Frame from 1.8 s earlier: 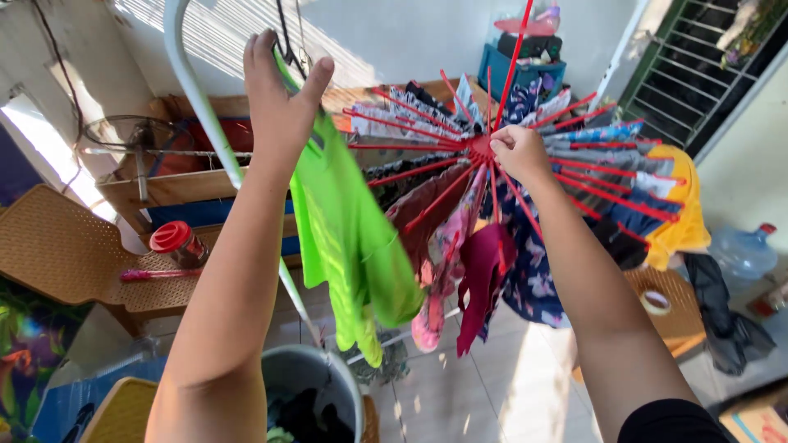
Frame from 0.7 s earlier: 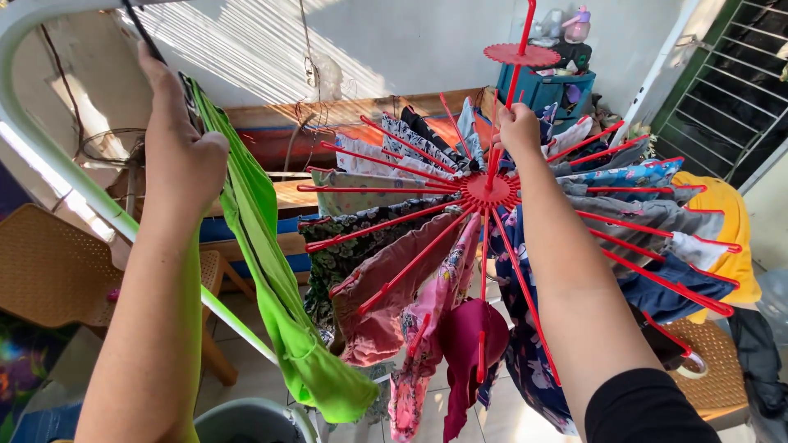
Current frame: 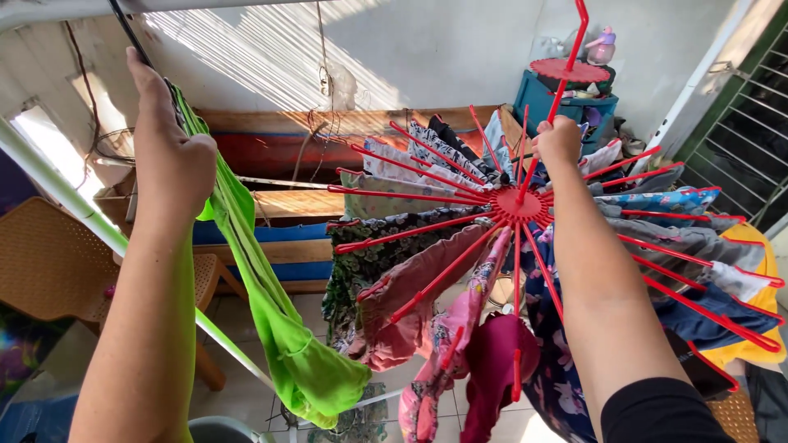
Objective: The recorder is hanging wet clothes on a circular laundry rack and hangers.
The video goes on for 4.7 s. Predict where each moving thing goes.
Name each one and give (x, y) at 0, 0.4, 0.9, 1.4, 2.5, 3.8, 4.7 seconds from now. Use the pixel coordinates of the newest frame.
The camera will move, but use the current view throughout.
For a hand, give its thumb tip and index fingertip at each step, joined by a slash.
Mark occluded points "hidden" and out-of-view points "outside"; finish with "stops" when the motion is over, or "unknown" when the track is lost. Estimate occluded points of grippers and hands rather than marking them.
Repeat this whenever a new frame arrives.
lime green T-shirt on black hanger: (262, 277) (263, 277) (276, 234) (281, 260) (218, 318) stops
left hand: (191, 140)/(130, 56) (208, 136)/(154, 52) (213, 135)/(168, 50) (266, 164)/(195, 116) (351, 418)/(343, 393) outside outside
right hand: (543, 122)/(541, 131) (557, 119)/(552, 128) (551, 120)/(549, 128) (548, 144)/(546, 134) (442, 372)/(438, 346) outside outside

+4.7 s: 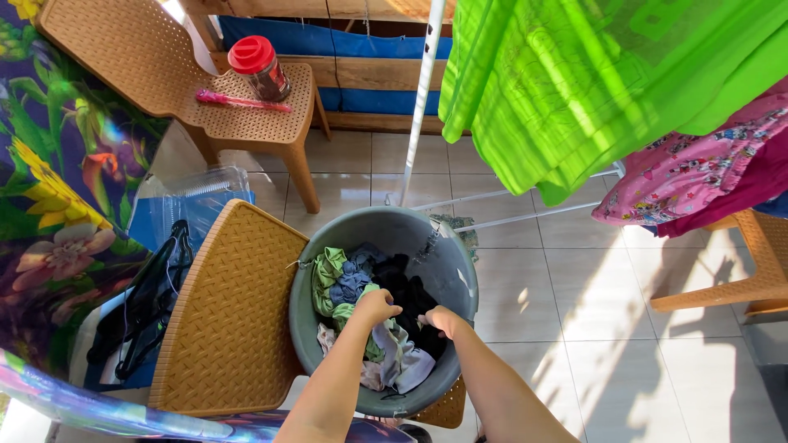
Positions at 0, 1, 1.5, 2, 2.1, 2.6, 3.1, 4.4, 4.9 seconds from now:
black sock: (419, 317) (429, 236) (531, 223) (691, 247) (714, 254) outside outside outside outside
left hand: (399, 312)/(390, 302) (403, 219)/(428, 242) (530, 218)/(531, 224) (648, 249)/(622, 255) (666, 251)/(651, 262) outside outside outside outside
right hand: (419, 317)/(426, 320) (450, 247)/(451, 233) (573, 216)/(543, 205) (786, 211)/(782, 201) outside outside outside outside outside

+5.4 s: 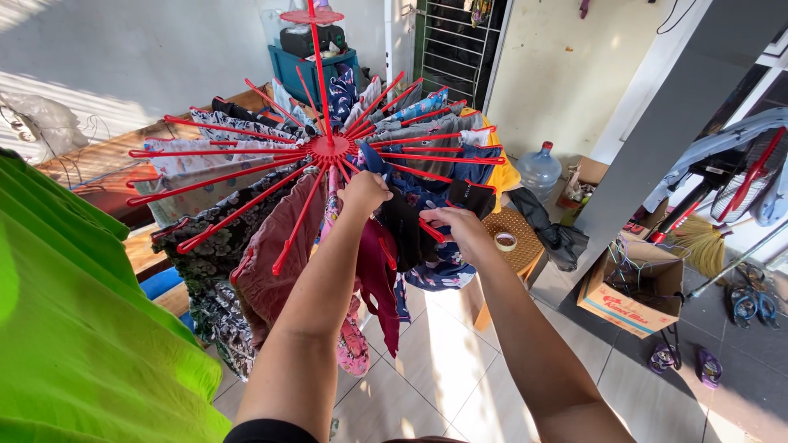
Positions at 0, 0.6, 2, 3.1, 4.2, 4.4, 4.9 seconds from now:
black sock: (405, 225) (428, 235) (386, 251) stops
left hand: (390, 197)/(385, 192) (403, 206)/(398, 197) outside outside outside outside outside
right hand: (437, 210)/(422, 214) (475, 219)/(460, 219) (370, 415)/(361, 416) outside outside outside outside

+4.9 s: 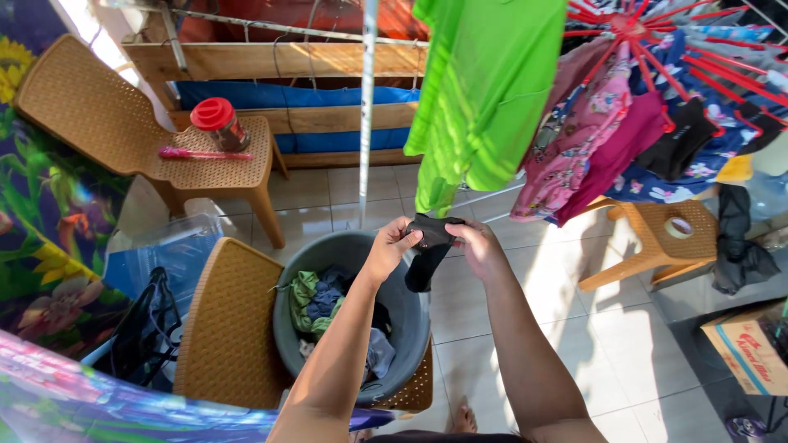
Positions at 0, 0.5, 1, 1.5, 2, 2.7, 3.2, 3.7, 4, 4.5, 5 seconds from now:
black sock: (428, 249) (510, 257) (611, 257) (678, 252) (742, 179) outside outside outside outside outside outside
left hand: (419, 233)/(420, 235) (515, 227)/(515, 228) (603, 214)/(612, 203) (674, 189)/(682, 183) (727, 184)/(725, 186) outside/(782, 183) outside outside outside outside outside
right hand: (451, 226)/(446, 221) (537, 232)/(536, 219) (630, 248)/(637, 226) (689, 251)/(707, 216) (756, 180)/outside outside outside outside outside outside outside

